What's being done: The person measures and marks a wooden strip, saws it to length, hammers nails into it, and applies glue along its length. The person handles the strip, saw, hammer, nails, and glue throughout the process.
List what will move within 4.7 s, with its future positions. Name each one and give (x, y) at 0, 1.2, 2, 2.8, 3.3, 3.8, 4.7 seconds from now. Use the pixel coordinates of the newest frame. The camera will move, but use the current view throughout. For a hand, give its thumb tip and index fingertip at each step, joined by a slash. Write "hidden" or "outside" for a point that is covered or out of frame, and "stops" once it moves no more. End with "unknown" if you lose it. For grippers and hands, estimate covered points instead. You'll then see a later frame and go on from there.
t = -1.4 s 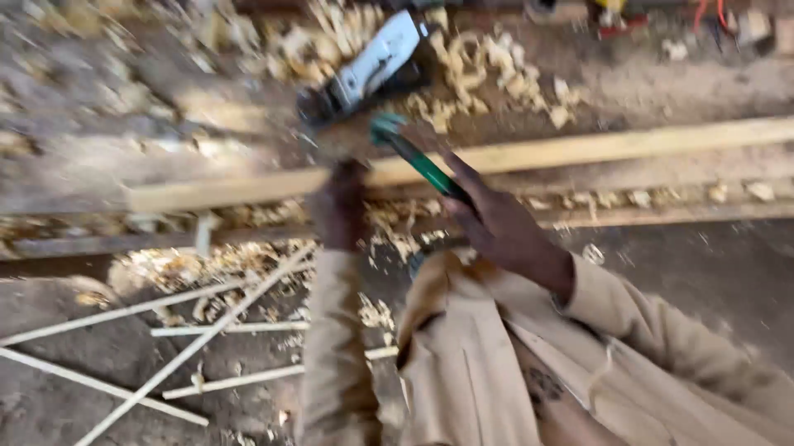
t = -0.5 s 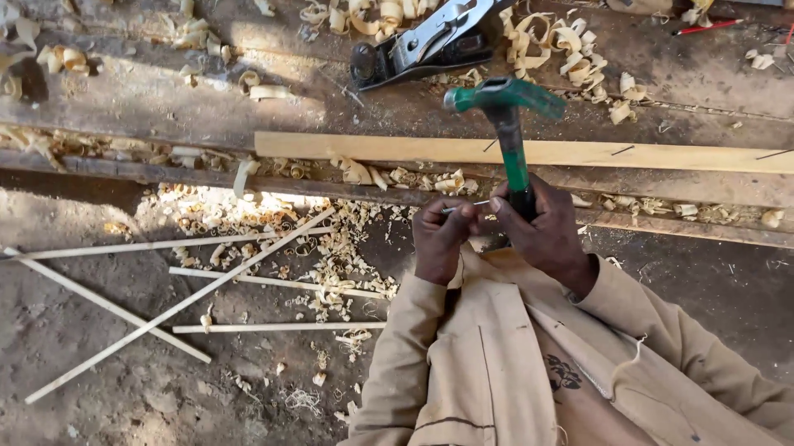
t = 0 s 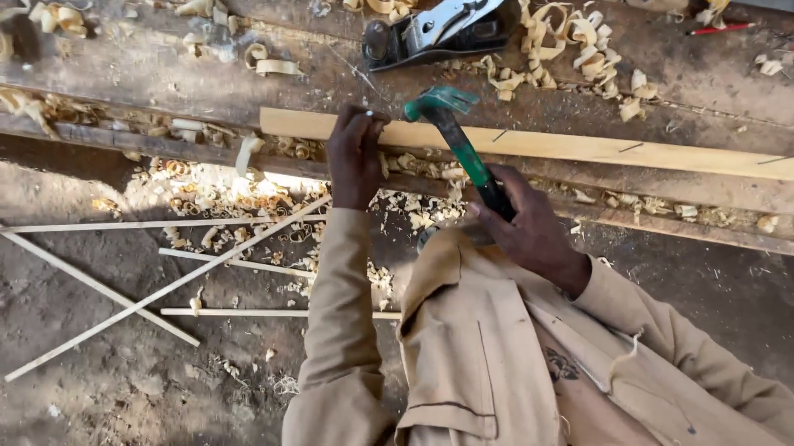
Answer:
green claw hammer: (464, 151) (465, 142) (413, 136) (312, 113) (328, 94) (336, 114) (415, 135)
thin metal nail: (370, 114) (443, 191) (266, 124) hidden hidden hidden (284, 118)
thin metal nail: hidden (421, 149) hidden hidden hidden hidden (417, 199)
left hand: (379, 125)/(390, 128) (423, 155)/(421, 129) (280, 134)/(290, 138) (268, 119)/(280, 121) (272, 124)/(281, 122) (280, 125)/(288, 110) (363, 187)/(373, 174)
right hand: (474, 201)/(479, 174) (464, 194)/(467, 196) (423, 190)/(417, 143) (324, 165)/(298, 118) (345, 161)/(320, 115) (360, 150)/(331, 108) (431, 197)/(433, 189)

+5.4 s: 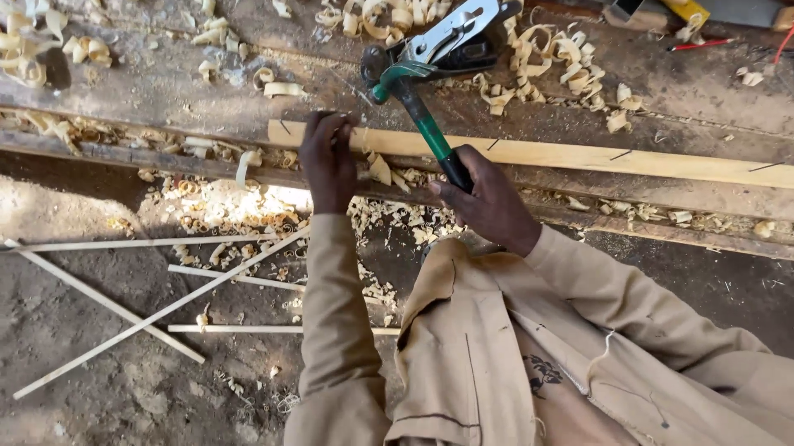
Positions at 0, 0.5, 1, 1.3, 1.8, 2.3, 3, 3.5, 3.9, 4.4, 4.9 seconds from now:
green claw hammer: (427, 125) (398, 145) (409, 123) (398, 116) (519, 71) (567, 61) stops
white glue tub: hidden hidden hidden hidden outside outside outside (766, 41) (742, 56) (765, 67) (774, 56)
left hand: (349, 127)/(359, 128) (351, 125)/(357, 129) (355, 127)/(361, 128) (357, 130)/(361, 129) (366, 121)/(368, 104) outside outside (716, 84)/(743, 5) (680, 104)/(715, 16) (697, 114)/(751, 18) (715, 108)/(749, 12)
right hand: (435, 183)/(439, 165) (427, 187)/(403, 143) (428, 174)/(419, 125) (426, 170)/(411, 121) (528, 123)/(544, 66) (594, 95)/(582, 83) (793, 129)/(773, 122) outside outside outside outside

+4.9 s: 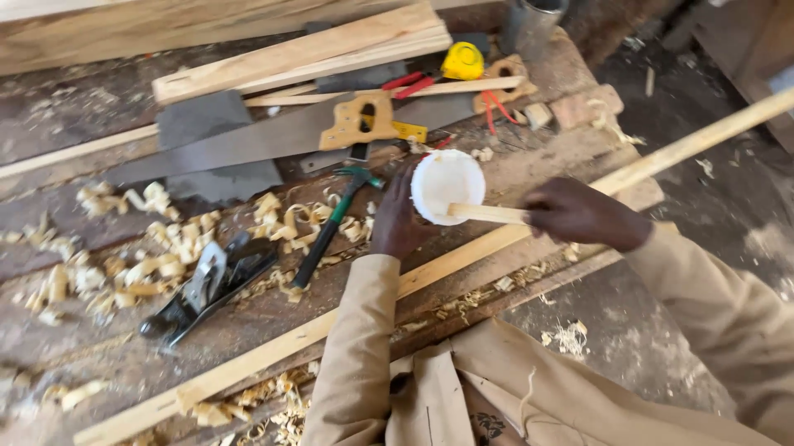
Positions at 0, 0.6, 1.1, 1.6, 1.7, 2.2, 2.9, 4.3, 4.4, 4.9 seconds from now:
long wooden strip: (478, 249) (478, 249) (478, 249) (478, 249) (478, 249) (461, 259) (439, 260) (408, 292) (415, 291) (424, 277)
white glue tub: (447, 187) (434, 179) (462, 188) (441, 172) (438, 162) stops
flat wooden glue stick: (527, 218) (565, 176) (558, 172) (530, 219) (529, 207) (543, 203) (538, 197) (551, 302) (555, 312) (542, 334)
left hand: (445, 224)/(416, 160) (419, 272)/(387, 249) (443, 219)/(432, 163) (422, 178)/(409, 153) (405, 198)/(390, 181) (413, 269)/(444, 295) (421, 289)/(423, 289) (402, 301)/(416, 295) (403, 301)/(414, 291) (395, 292)/(396, 271)
right hand: (528, 220)/(523, 226) (540, 180)/(527, 180) (513, 196)/(515, 194) (539, 229)/(525, 222) (543, 229)/(530, 219) (564, 216)/(551, 208) (559, 209)/(544, 199) (587, 322)/(579, 306) (593, 336)/(588, 319) (571, 335)/(559, 318)

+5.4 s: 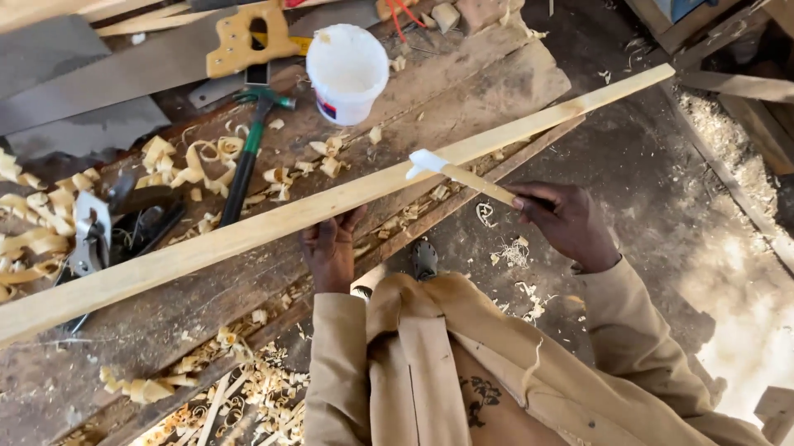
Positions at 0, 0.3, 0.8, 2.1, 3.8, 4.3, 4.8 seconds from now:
long wooden strip: (354, 193) (419, 163) (436, 154) (449, 158) (437, 162) (455, 151) (458, 156)
flat wooden glue stick: (486, 187) (542, 164) (584, 156) (643, 139) (633, 133) (594, 158) (534, 195)
left hand: (331, 218)/(320, 195) (339, 218)/(326, 196) (340, 218)/(330, 199) (325, 225)/(311, 208) (311, 234)/(294, 216) (337, 225)/(320, 204) (343, 219)/(331, 201)
right hand: (518, 199)/(508, 187) (563, 174)/(554, 165) (596, 158)/(586, 147) (647, 149)/(644, 134) (652, 155)/(644, 142) (611, 182)/(604, 167) (560, 225)/(547, 204)

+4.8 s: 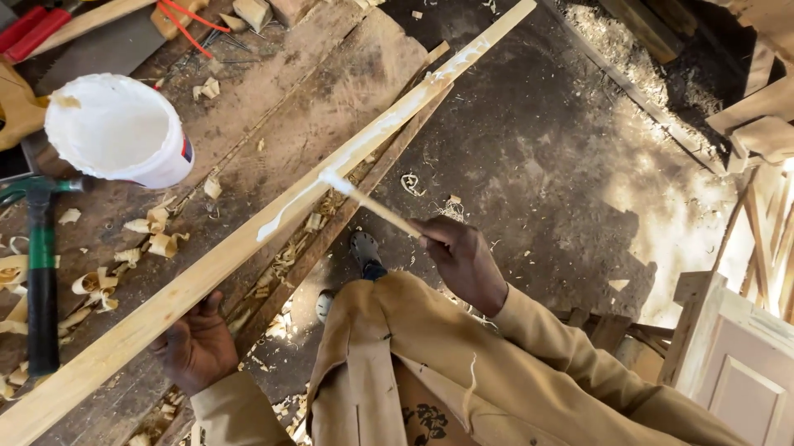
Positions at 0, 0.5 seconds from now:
long wooden strip: (261, 229) (226, 267)
flat wooden glue stick: (391, 217) (334, 285)
right hand: (427, 241)/(406, 223) (377, 306)/(357, 287)

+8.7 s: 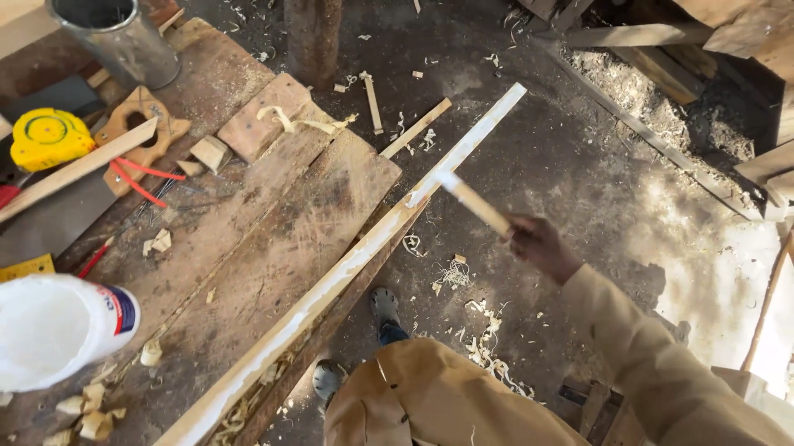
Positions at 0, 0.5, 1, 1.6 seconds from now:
long wooden strip: hidden hidden (188, 418) outside
flat wooden glue stick: (481, 208) (413, 284) (286, 436) outside
right hand: (510, 233)/(497, 216) (444, 307)/(430, 285) outside/(315, 438) outside

